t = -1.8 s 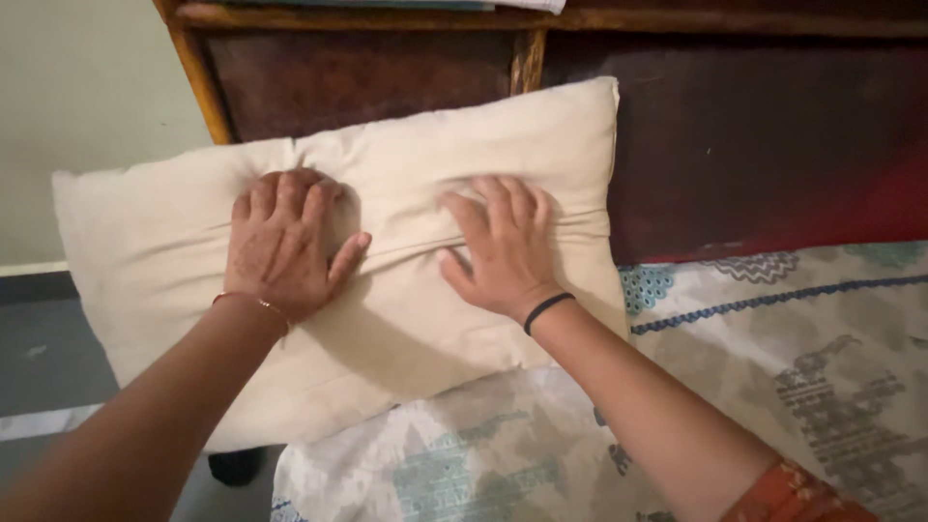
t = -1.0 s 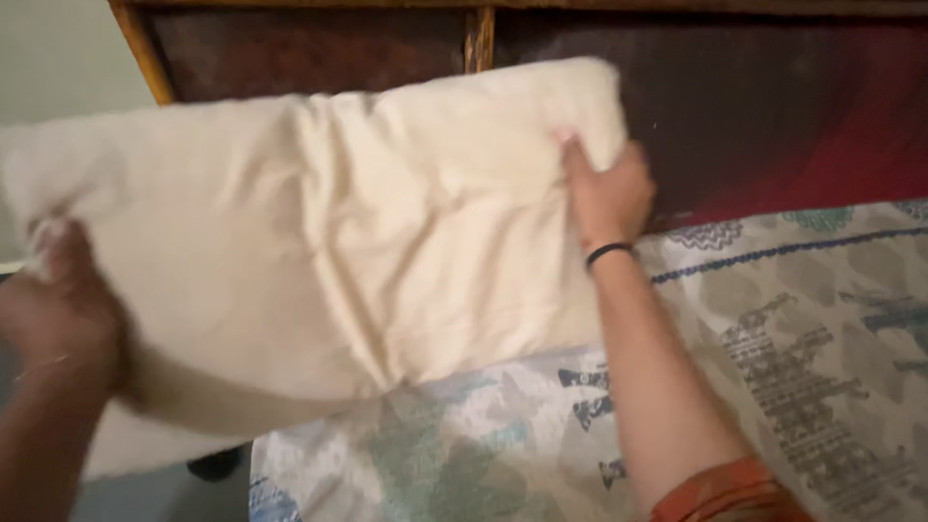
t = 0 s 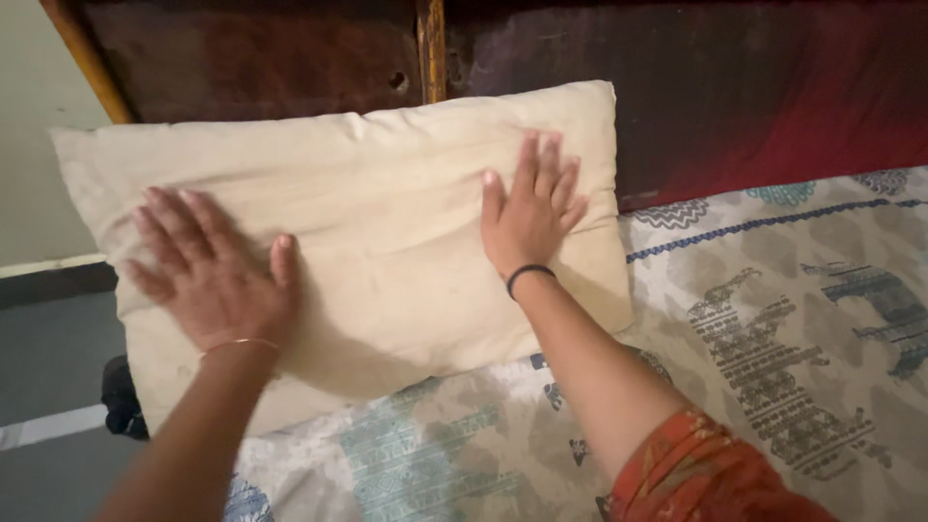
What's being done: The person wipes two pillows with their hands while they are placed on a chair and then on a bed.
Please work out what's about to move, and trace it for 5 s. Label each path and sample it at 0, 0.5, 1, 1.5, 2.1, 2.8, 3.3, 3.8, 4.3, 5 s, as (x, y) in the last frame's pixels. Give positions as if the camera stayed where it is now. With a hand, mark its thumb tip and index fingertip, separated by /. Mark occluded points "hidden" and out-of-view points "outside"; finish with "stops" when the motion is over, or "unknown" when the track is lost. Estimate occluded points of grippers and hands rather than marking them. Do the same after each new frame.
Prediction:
plain cream pillow: (370, 254) (370, 254) (370, 254) (370, 254) (370, 254) (370, 254) (370, 254) (370, 254) (429, 245) (409, 239)
left hand: (291, 239)/(215, 184) (338, 258)/(274, 186) (335, 213)/(327, 153) (272, 155)/(196, 110) (410, 239)/(388, 178) (260, 256)/(172, 248) (439, 312)/(396, 262) (359, 310)/(246, 287) (286, 296)/(219, 340) (393, 267)/(356, 212)
right hand: (483, 182)/(525, 132) (482, 198)/(517, 136) (370, 171)/(370, 121) (480, 145)/(490, 98) (428, 219)/(437, 159) (571, 230)/(608, 193) (478, 300)/(492, 246) (568, 278)/(626, 234) (646, 231)/(654, 234) (423, 233)/(430, 178)

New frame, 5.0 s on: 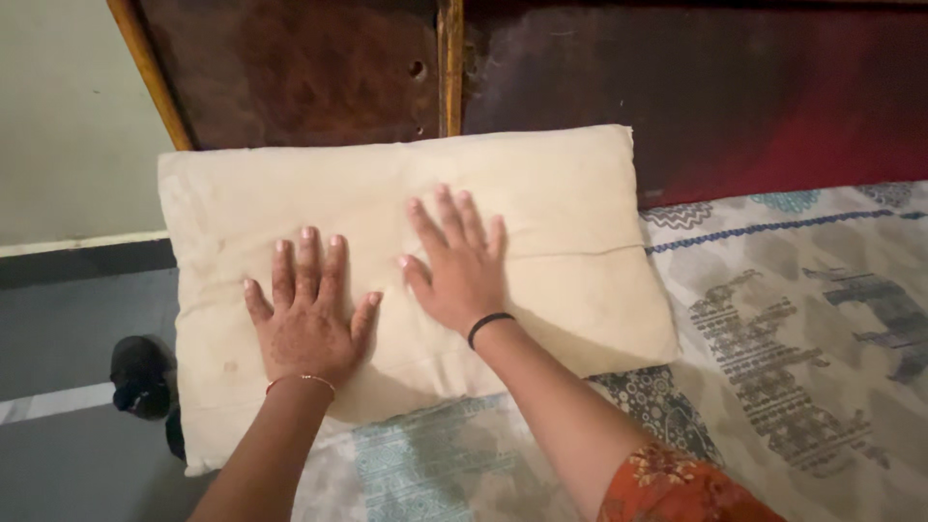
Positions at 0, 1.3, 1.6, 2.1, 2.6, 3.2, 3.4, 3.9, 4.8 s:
left hand: (374, 294)/(336, 236) outside outside outside outside outside outside outside outside
right hand: (406, 258)/(415, 200) (14, 308)/outside outside outside outside outside outside outside outside

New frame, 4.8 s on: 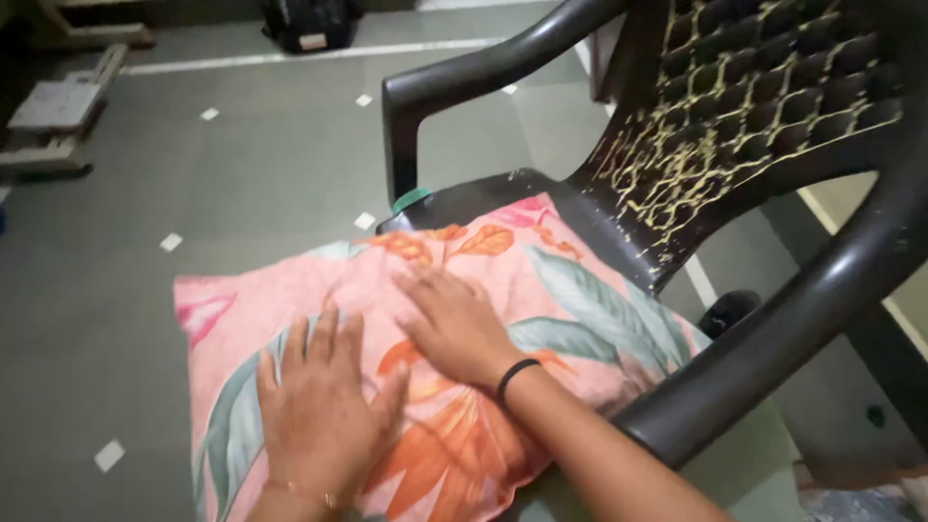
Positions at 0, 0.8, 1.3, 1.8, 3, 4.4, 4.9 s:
pink leaf-print pillow: (428, 362) (420, 410) (424, 412) (444, 412) (438, 427) (447, 412) (442, 395)
left hand: (402, 373)/(354, 314) (347, 288)/(341, 286) (251, 319)/(221, 325) (335, 402)/(268, 357) (413, 466)/(403, 377) (360, 339)/(330, 289) (279, 320)/(290, 332)
right hand: (402, 323)/(397, 278) (355, 314)/(358, 280) (355, 324)/(357, 288) (359, 319)/(364, 279) outside outside (304, 347)/(317, 275)

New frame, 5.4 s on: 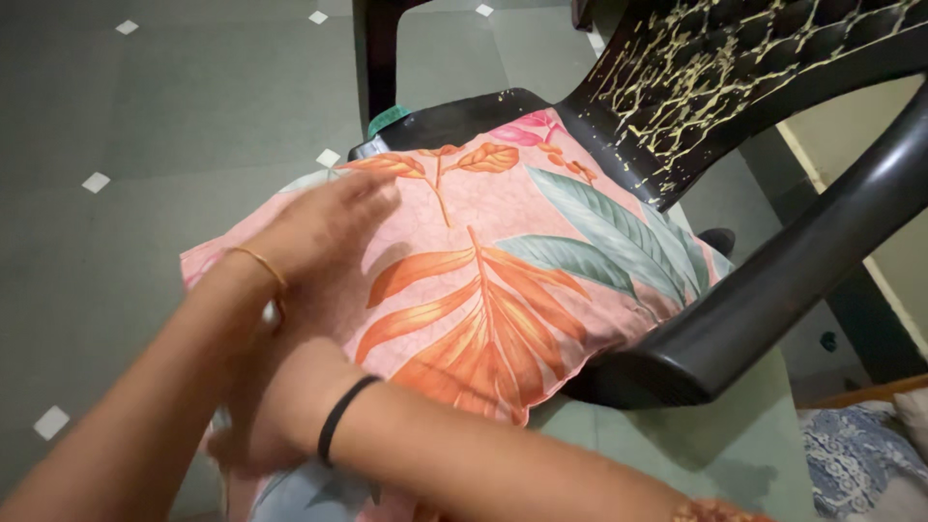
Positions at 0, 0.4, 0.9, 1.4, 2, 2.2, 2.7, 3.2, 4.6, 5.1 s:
pink leaf-print pillow: (442, 302) (440, 291) (428, 301) (412, 298) (313, 341) (335, 344) (321, 342) (341, 339) (353, 330) (365, 323)
left hand: (383, 201)/(377, 181) (280, 198)/(289, 231) (192, 228)/(191, 262) (210, 273)/(220, 304) (267, 316)/(227, 288) (274, 320)/(232, 283) (375, 297)/(316, 234) (345, 313)/(337, 255) (320, 179)/(296, 187) (424, 188)/(418, 184)
right hand: (216, 446)/(227, 385) (223, 496)/(206, 434) (308, 312)/(322, 214) (289, 468)/(213, 374) (295, 455)/(278, 321) (311, 430)/(295, 321) (460, 263)/(501, 235) (333, 299)/(335, 246) (342, 299)/(357, 230) (364, 289)/(372, 246)

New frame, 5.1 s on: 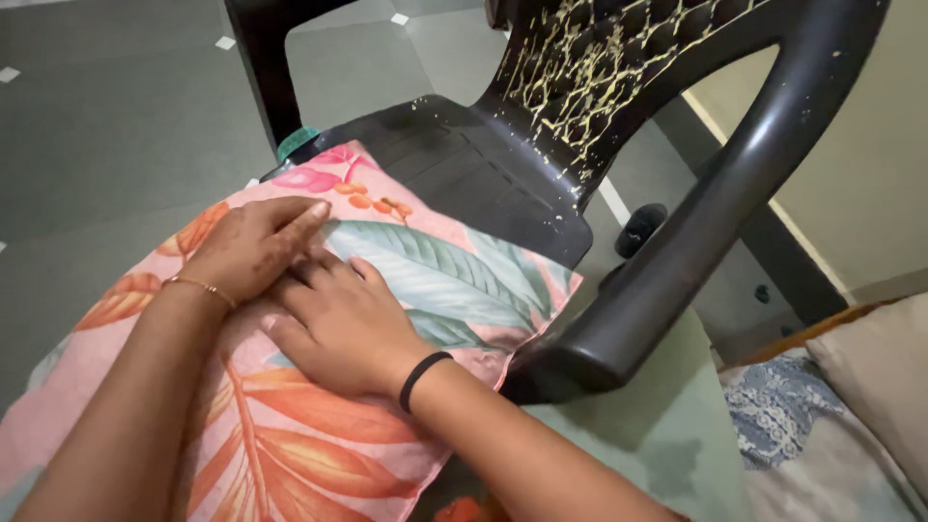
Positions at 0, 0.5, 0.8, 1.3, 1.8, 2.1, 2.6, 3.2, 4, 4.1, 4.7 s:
pink leaf-print pillow: (283, 362) (289, 352) (287, 349) (293, 345) (301, 336) (299, 337) (295, 348) (269, 364) (260, 365) (263, 364) (274, 400)
left hand: (322, 214)/(321, 210) (357, 266)/(353, 243) (374, 264)/(368, 217) (309, 189)/(266, 210) (365, 213)/(367, 198) (355, 195)/(297, 211) (322, 186)/(289, 182) (291, 192)/(269, 187) (467, 397)/(471, 328) (491, 445)/(505, 375) (362, 347)/(316, 275)
right hand: (270, 329)/(276, 283) (350, 263)/(345, 209) (380, 228)/(383, 207) (381, 224)/(384, 208) (385, 225)/(387, 208) (386, 223)/(390, 206) (372, 233)/(365, 200) (383, 251)/(417, 232) (483, 264)/(489, 255) (486, 262)/(492, 252) (508, 258)/(514, 248)

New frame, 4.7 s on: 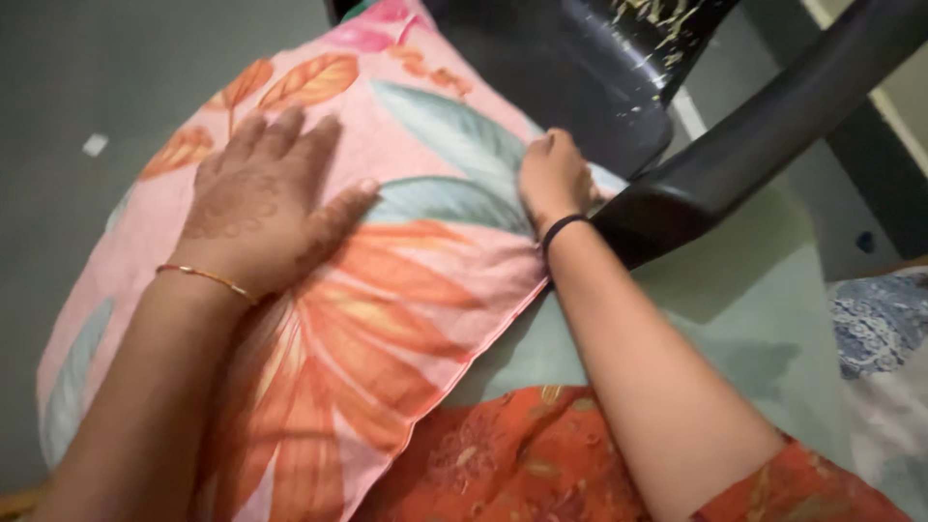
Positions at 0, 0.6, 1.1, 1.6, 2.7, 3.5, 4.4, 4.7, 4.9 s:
pink leaf-print pillow: (304, 268) (282, 257) (300, 244) (302, 239) (287, 238) (296, 248) (308, 245) (301, 239) (298, 244)
left hand: (370, 195)/(327, 123) (311, 388)/(335, 346) (214, 216)/(198, 148) (307, 407)/(269, 285) (358, 304)/(358, 203) (354, 201)/(376, 145) (410, 133)/(414, 85) (374, 93)/(373, 76) (352, 92)/(340, 71)
right hand: (543, 139)/(552, 132) (208, 280)/(171, 217) (183, 440)/(140, 416) (192, 246)/(202, 228) (212, 89)/(173, 49) (256, 350)/(190, 287) (290, 338)/(237, 260) (316, 174)/(315, 133) (340, 140)/(354, 98)

